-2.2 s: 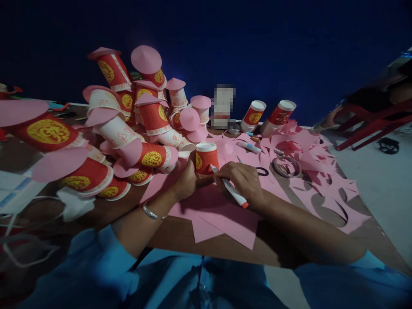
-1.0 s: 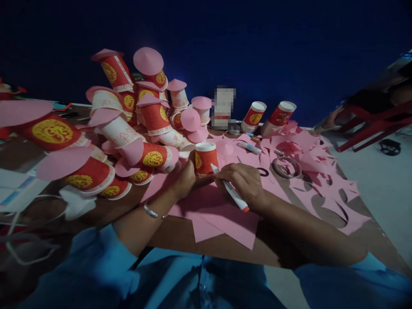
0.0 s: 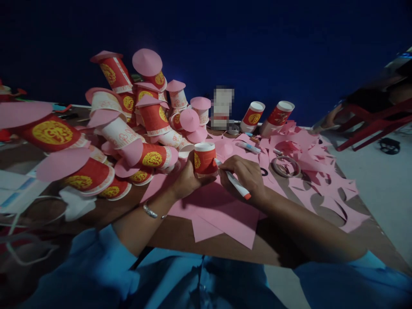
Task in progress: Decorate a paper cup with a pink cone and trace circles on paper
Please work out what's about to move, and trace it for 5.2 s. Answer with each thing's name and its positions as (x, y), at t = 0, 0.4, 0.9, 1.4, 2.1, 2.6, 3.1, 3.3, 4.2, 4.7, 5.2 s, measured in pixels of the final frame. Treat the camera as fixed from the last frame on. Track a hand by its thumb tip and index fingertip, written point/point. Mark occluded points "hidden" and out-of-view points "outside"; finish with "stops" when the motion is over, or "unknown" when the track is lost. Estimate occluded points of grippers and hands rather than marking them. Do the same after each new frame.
white marker with red end: (234, 181) (237, 181) (235, 184) (234, 184) (237, 186) (237, 152) (233, 153) (232, 153) (249, 165) (230, 188) (225, 186)
left hand: (220, 178)/(206, 154) (220, 178)/(207, 152) (220, 182)/(211, 156) (220, 181)/(208, 154) (217, 180)/(208, 153) (201, 172)/(209, 149) (205, 174)/(204, 145) (205, 171)/(208, 149) (214, 174)/(208, 156) (213, 179)/(206, 160) unknown
right hand: (222, 168)/(220, 172) (223, 167)/(221, 172) (222, 169)/(219, 173) (222, 170)/(219, 176) (220, 173)/(219, 173) (222, 180)/(224, 137) (212, 176)/(221, 140) (211, 183)/(220, 139) (232, 165)/(226, 147) (216, 178)/(215, 178) (213, 180)/(211, 178)

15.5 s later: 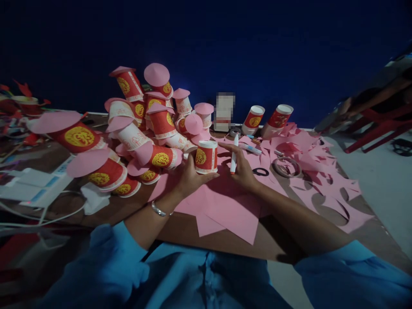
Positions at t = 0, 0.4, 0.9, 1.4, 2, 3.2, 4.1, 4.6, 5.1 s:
white marker with red end: (234, 154) (230, 157) (230, 158) (230, 159) (230, 160) (238, 160) (238, 178) (232, 189) (233, 186)
left hand: (217, 174)/(201, 152) (219, 173)/(202, 152) (218, 175)/(206, 153) (216, 173)/(200, 150) (214, 172)/(207, 149) (219, 176)/(208, 155) (209, 169)/(215, 163) (223, 180)/(212, 155) (222, 176)/(209, 153)
right hand: (220, 165)/(220, 146) (216, 170)/(218, 146) (219, 171)/(219, 145) (217, 168)/(220, 145) (215, 168)/(219, 146) (227, 157)/(224, 148) (222, 180)/(222, 167) (219, 183)/(216, 180) (221, 177)/(218, 178)

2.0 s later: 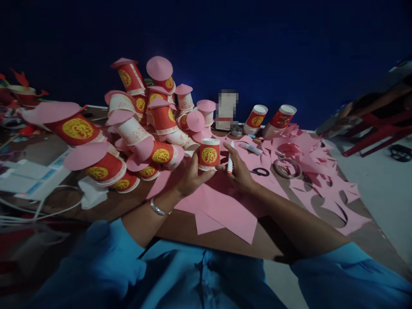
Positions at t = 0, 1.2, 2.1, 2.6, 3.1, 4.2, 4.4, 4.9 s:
red paper cup with gold emblem: (209, 154) (210, 158) (209, 154) (211, 160) (211, 160) (210, 160) (212, 160) (214, 163)
white marker with red end: (230, 159) (239, 159) (240, 177) (234, 188) (234, 184) (231, 183) (235, 182) (235, 181)
left hand: (215, 170)/(208, 147) (220, 175)/(209, 153) (210, 167)/(216, 161) (223, 178)/(213, 153) stops
right hand: (216, 166)/(220, 144) (229, 155)/(226, 146) (224, 178)/(224, 165) (220, 181)/(217, 178) (222, 175)/(219, 176) (219, 177)/(219, 172) (222, 174)/(221, 173) (223, 171)/(222, 172)

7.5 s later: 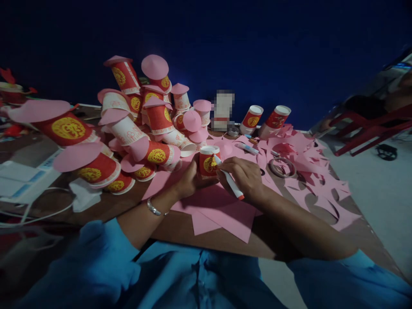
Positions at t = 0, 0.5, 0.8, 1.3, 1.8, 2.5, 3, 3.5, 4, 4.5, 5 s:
left hand: (219, 179)/(211, 157) (219, 178)/(212, 158) (220, 182)/(213, 159) (214, 169)/(213, 154) (218, 179)/(212, 153) (210, 169)/(208, 161) (212, 172)/(213, 161) (207, 169)/(211, 163) stops
right hand: (220, 169)/(217, 170) (222, 170)/(219, 171) (221, 170)/(218, 169) (222, 170)/(219, 171) (219, 171)/(219, 172) (214, 177)/(214, 173) (215, 174)/(215, 172) (217, 175)/(215, 174) (217, 173)/(216, 171) stops

